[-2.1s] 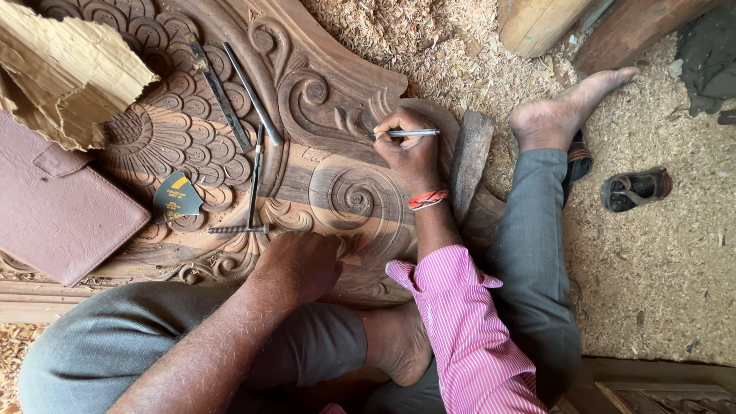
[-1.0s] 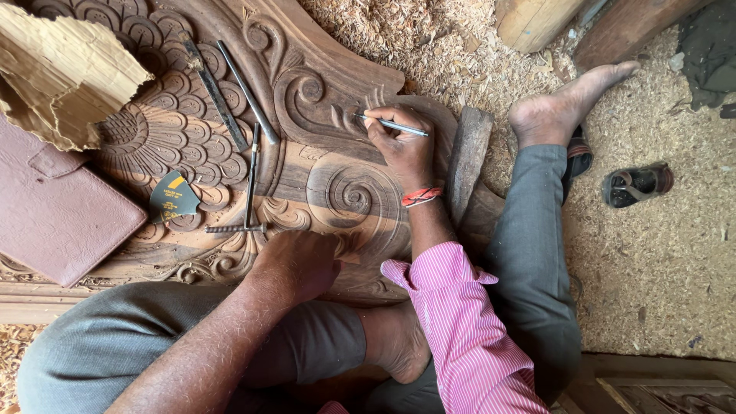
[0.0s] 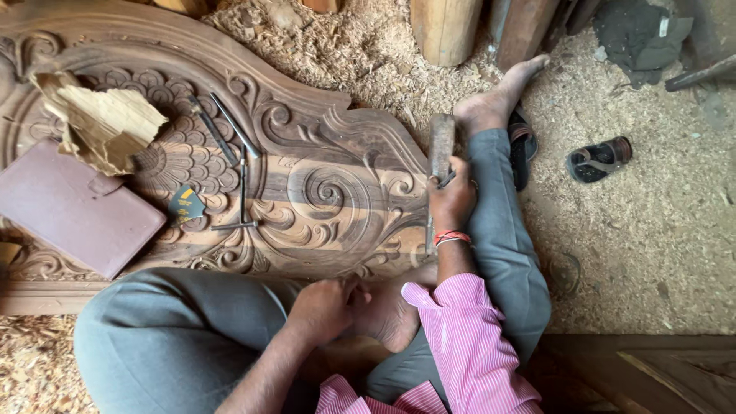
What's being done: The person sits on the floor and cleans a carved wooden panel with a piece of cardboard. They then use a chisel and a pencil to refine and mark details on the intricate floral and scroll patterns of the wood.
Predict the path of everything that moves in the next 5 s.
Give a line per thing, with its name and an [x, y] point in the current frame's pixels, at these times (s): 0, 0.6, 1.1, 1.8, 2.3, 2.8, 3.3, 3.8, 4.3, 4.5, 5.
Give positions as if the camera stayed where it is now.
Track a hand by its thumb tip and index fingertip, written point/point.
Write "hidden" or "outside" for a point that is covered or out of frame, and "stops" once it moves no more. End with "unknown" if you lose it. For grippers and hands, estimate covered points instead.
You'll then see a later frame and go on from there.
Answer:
silver pen: [446, 181] [370, 142] [357, 136] [378, 146] [396, 162] [410, 166] [396, 150] [386, 142] [405, 138] [413, 145] [407, 171]
long dark wooden block: [439, 178] [445, 155] stops
left hand: [362, 298]/[360, 295] [378, 295]/[367, 293] [383, 299]/[369, 296] [381, 298]/[367, 291] [378, 294]/[366, 289] [345, 263]/[331, 227] [352, 270]/[332, 229] stops
right hand: [434, 177]/[452, 158] [355, 139]/[351, 133] [342, 135]/[339, 128] [363, 149]/[359, 149] [380, 162]/[377, 162] [392, 164]/[392, 156] [376, 157]/[378, 158] [372, 152]/[373, 152] [386, 146]/[388, 147] [392, 151]/[394, 153] [389, 168]/[390, 161]

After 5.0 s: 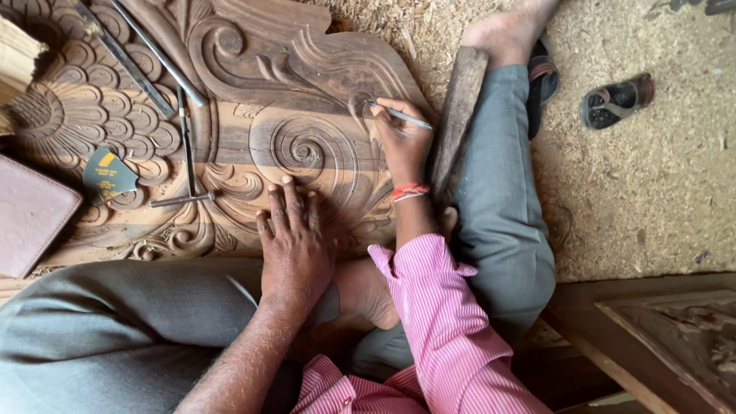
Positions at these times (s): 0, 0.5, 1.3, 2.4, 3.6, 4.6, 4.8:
silver pen: [400, 115] [398, 116] [395, 120] [397, 118] [392, 118] [442, 124] [431, 141]
right hand: [378, 111]/[380, 101] [374, 110]/[375, 100] [373, 121]/[371, 117] [374, 111]/[376, 100] [367, 115]/[368, 108] [419, 112]/[421, 108] [414, 133]/[410, 124]

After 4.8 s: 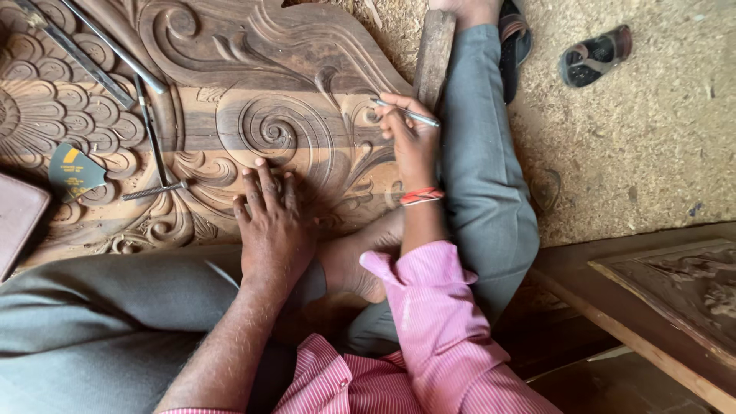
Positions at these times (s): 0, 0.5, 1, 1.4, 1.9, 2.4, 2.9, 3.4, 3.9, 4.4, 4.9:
silver pen: [406, 113] [415, 123] [409, 123] [414, 121] [405, 116] [416, 117] [413, 127] stops
left hand: [316, 217]/[284, 171] [316, 214]/[285, 168] [318, 216]/[286, 170] [320, 216]/[287, 170] [310, 214]/[298, 177] [326, 197]/[297, 158] [318, 213]/[293, 170] [320, 216]/[287, 173] stops
right hand: [388, 106]/[384, 97] [395, 114]/[393, 110] [399, 115]/[391, 114] [402, 106]/[395, 99] [409, 101]/[407, 92] [389, 95]/[381, 87] [393, 112]/[394, 110] [386, 119]/[388, 116] stops

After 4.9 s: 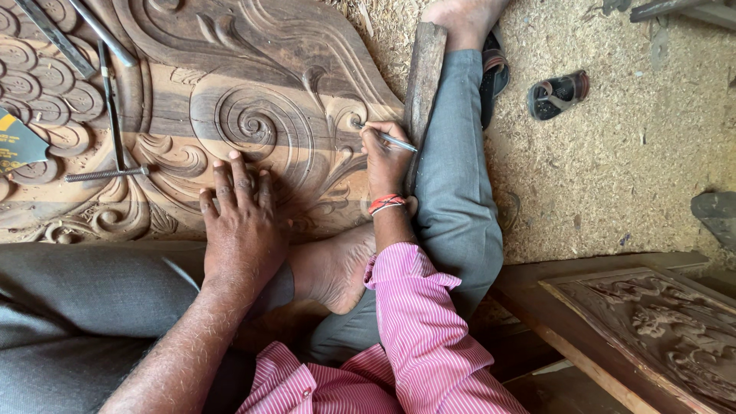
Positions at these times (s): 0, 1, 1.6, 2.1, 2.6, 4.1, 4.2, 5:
silver pen: [388, 138] [390, 136] [390, 137] [394, 132] [372, 133] [384, 125] [385, 126] [392, 130]
right hand: [366, 128]/[368, 126] [368, 126]/[370, 122] [368, 128]/[369, 126] [373, 122]/[375, 116] [350, 129]/[351, 124] [363, 117]/[367, 109] [364, 118]/[369, 109] [367, 121]/[372, 115]

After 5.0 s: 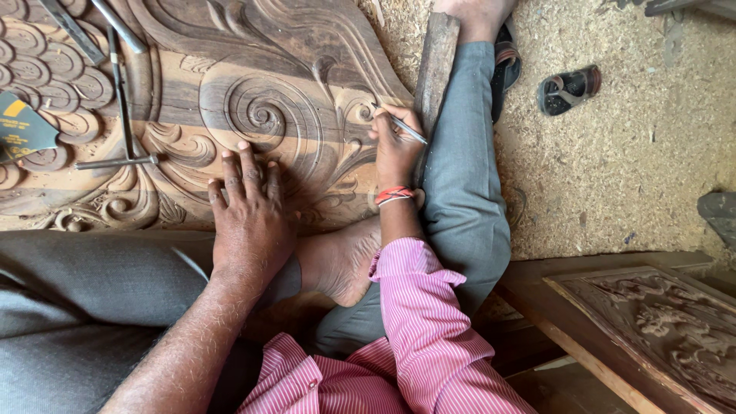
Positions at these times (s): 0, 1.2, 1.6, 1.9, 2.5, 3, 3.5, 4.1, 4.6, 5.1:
silver pen: [400, 123] [380, 133] [389, 126] [384, 118] [381, 120] [397, 119] [390, 110] stops
right hand: [375, 114]/[380, 108] [356, 133]/[356, 132] [363, 119]/[364, 111] [364, 112]/[367, 107] [359, 118]/[361, 114] [370, 121]/[374, 121] [369, 105]/[370, 106] [375, 106]/[377, 103] [375, 106]/[377, 105] [374, 111]/[373, 109]

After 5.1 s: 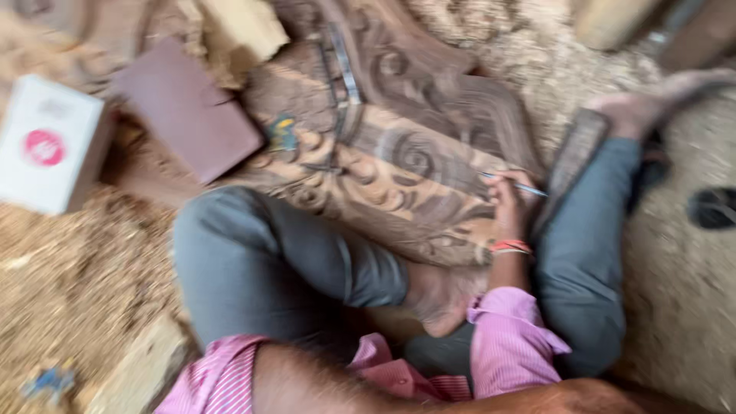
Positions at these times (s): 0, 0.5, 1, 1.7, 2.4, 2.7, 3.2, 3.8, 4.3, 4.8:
silver pen: [515, 185] [509, 185] [507, 187] [513, 184] [516, 182] [511, 183] [504, 183] [504, 185] [502, 185] [497, 189]
left hand: [490, 336]/[503, 314] [531, 369]/[550, 349] [426, 271]/[416, 260] [429, 261]/[422, 254] [431, 258]/[423, 251] [425, 262]/[418, 256] stops
right hand: [500, 178]/[500, 177] [490, 179]/[492, 178] [490, 178]/[492, 175] [495, 178]/[500, 175] [500, 172]/[501, 168] [497, 171]/[497, 167] [490, 173]/[491, 168] [489, 177]/[490, 173] [487, 179]/[486, 175] [482, 184]/[481, 182]

